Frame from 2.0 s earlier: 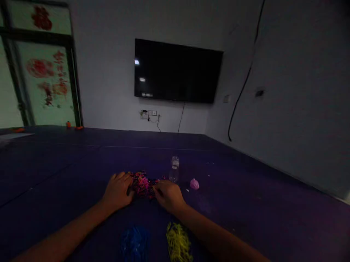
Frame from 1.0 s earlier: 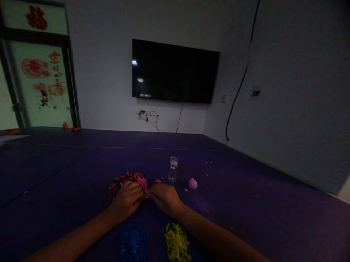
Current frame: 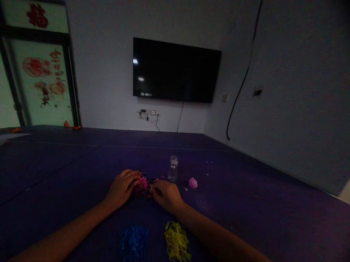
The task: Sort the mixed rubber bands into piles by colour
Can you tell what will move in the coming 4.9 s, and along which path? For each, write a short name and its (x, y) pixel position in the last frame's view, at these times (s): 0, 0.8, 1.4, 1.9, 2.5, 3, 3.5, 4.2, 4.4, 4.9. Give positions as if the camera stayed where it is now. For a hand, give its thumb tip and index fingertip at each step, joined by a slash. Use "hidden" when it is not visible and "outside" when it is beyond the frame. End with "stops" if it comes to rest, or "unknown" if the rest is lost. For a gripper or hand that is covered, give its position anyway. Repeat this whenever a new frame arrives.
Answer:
small bunch of yellow rubber bands: (150, 190) (150, 190) (149, 191) (149, 192) (149, 191) (149, 192) (146, 194) (146, 206) (146, 206) (152, 210)
left hand: (138, 182)/(142, 179) (133, 181)/(136, 182) (133, 184)/(136, 189) (132, 182)/(135, 187) (133, 186)/(135, 190) (133, 180)/(137, 181) (141, 194)/(143, 198) (146, 195)/(147, 200) (146, 200)/(145, 204) (152, 210)/(156, 213)
right hand: (154, 190)/(152, 192) (153, 192)/(151, 194) (152, 193)/(151, 194) (153, 193)/(151, 194) (152, 193)/(151, 195) (151, 193)/(150, 194) (151, 194)/(148, 194) (149, 197)/(146, 199) (151, 192)/(150, 196) (155, 182)/(157, 191)

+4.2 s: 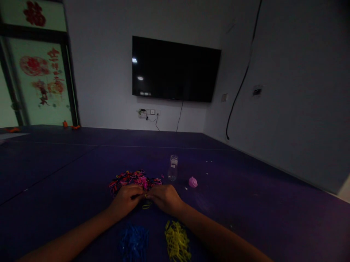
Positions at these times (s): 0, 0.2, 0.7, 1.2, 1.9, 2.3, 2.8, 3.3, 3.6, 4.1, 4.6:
small bunch of yellow rubber bands: (146, 206) (146, 206) (152, 210) (164, 213) (166, 219) hidden hidden hidden hidden hidden hidden
left hand: (146, 195)/(147, 199) (146, 200)/(145, 204) (152, 209)/(157, 212) (161, 213)/(167, 217) (167, 214)/(173, 209) (169, 213)/(174, 213) (166, 213)/(173, 209) (138, 188)/(139, 189) (134, 187)/(140, 188) (137, 187)/(140, 187) (136, 190)/(142, 193)
right hand: (149, 197)/(146, 199) (151, 192)/(150, 195) (155, 182)/(157, 191) (155, 182)/(157, 191) (154, 182)/(157, 191) (157, 178)/(157, 189) (156, 179)/(157, 190) (155, 187)/(150, 189) (150, 199)/(140, 194) (152, 197)/(143, 193) (153, 196)/(143, 192)

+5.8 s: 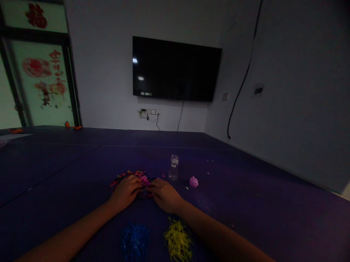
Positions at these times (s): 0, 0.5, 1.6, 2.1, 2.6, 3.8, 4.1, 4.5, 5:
left hand: (140, 190)/(142, 192) (142, 188)/(143, 193) (142, 188)/(143, 193) (136, 187)/(144, 186) (167, 217)/(170, 221) (136, 189)/(145, 189) (136, 185)/(143, 183) (137, 184)/(140, 186) (137, 189)/(145, 188)
right hand: (153, 196)/(145, 193) (153, 195)/(145, 192) (153, 197)/(143, 197) (156, 193)/(145, 190) (158, 187)/(150, 184) (155, 193)/(146, 190) stops

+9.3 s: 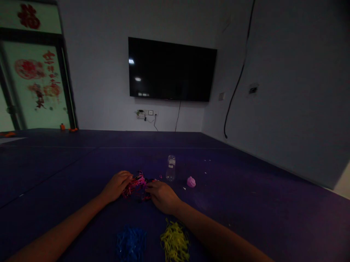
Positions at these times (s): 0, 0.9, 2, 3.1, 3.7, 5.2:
right hand: (152, 197)/(144, 195) (152, 197)/(143, 195) (152, 197)/(144, 196) (152, 197)/(143, 196) (152, 197)/(144, 196) (160, 180)/(153, 178)

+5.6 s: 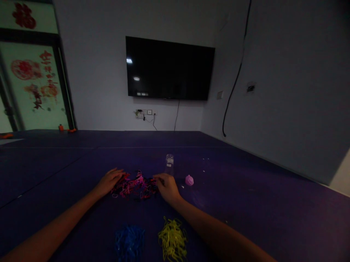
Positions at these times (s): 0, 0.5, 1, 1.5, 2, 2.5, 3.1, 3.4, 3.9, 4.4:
left hand: (123, 174)/(126, 175) (123, 172)/(126, 172) (123, 175)/(122, 173) (121, 173)/(121, 174) (120, 172)/(121, 175) (115, 172)/(114, 176) (117, 174)/(117, 177) (117, 174)/(118, 178) (115, 172)/(116, 175) (117, 174)/(117, 179)
right hand: (158, 180)/(151, 178) (156, 182)/(150, 180) (156, 184)/(149, 181) (156, 185)/(149, 181) (156, 184)/(148, 181) (156, 185)/(148, 182) (155, 186)/(148, 183) stops

